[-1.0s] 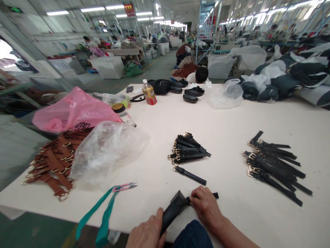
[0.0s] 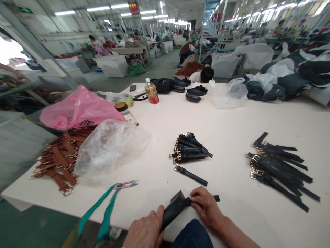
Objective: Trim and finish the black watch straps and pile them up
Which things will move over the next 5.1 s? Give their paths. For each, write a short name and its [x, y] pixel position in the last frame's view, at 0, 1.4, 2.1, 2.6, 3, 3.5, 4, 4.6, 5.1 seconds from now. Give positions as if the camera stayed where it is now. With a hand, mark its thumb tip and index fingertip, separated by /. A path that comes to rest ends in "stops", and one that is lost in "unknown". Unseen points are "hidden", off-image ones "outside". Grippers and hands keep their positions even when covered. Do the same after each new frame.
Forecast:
black vacuum-style nozzle with gray hose: [172, 211] [169, 210] [174, 208] [174, 207] [171, 208] [161, 201] [163, 212] [167, 213] [169, 212]
black strap with gold buckle: [199, 200] [197, 200] [198, 199] [198, 199] [198, 200] [196, 202] [181, 212] [184, 201] [184, 199]
left hand: [157, 230]/[163, 211] [154, 226]/[163, 207] [158, 223]/[166, 205] [158, 222]/[166, 206] [157, 225]/[164, 206] [149, 219]/[150, 202] [150, 232]/[152, 214] [152, 234]/[157, 212] [156, 230]/[161, 208]
right hand: [194, 203]/[191, 204] [195, 203]/[189, 199] [193, 199]/[191, 200] [193, 199]/[190, 201] [193, 198]/[190, 201] [196, 208]/[188, 203] [188, 197]/[192, 201] [188, 204]/[181, 199] [188, 201]/[183, 199]

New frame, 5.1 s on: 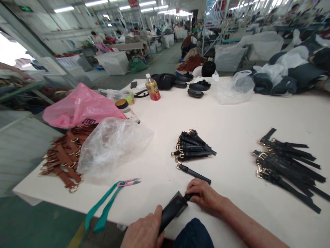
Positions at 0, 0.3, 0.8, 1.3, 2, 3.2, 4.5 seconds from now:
black vacuum-style nozzle with gray hose: [171, 210] [174, 206] [167, 206] [169, 206] [174, 207] [177, 199] [165, 209]
black strap with gold buckle: [187, 198] [187, 198] [182, 203] [186, 199] [189, 197] hidden [187, 197]
left hand: [159, 229]/[163, 207] [160, 225]/[164, 203] [157, 226]/[160, 206] [157, 223]/[160, 207] [162, 225]/[165, 211] [168, 215]/[167, 209] [156, 227]/[156, 220]
right hand: [191, 199]/[185, 197] [191, 199]/[185, 197] [191, 199]/[185, 196] [191, 199]/[185, 196] [191, 199]/[186, 195] [195, 199]/[186, 180] [190, 191]/[187, 195]

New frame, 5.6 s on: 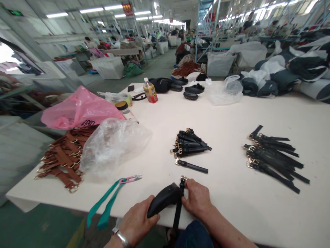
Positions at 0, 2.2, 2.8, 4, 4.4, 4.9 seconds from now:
black strap with gold buckle: [179, 205] [184, 199] [184, 198] [184, 188] stops
left hand: [155, 215]/[156, 206] [165, 212]/[163, 210] [163, 213]/[161, 212] [151, 215]/[153, 204] [147, 215]/[155, 198] [152, 211]/[160, 198]
right hand: [186, 196]/[186, 187] [181, 201]/[184, 198] [183, 202]/[183, 196] [186, 194]/[182, 182] [187, 191]/[183, 186] [186, 190]/[183, 186]

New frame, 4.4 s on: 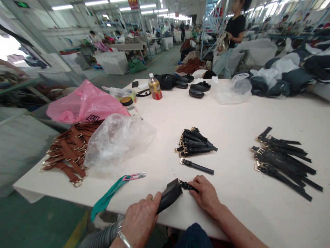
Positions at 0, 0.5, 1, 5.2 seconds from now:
left hand: [153, 214]/[161, 197] [158, 210]/[166, 197] [158, 208]/[165, 194] unknown

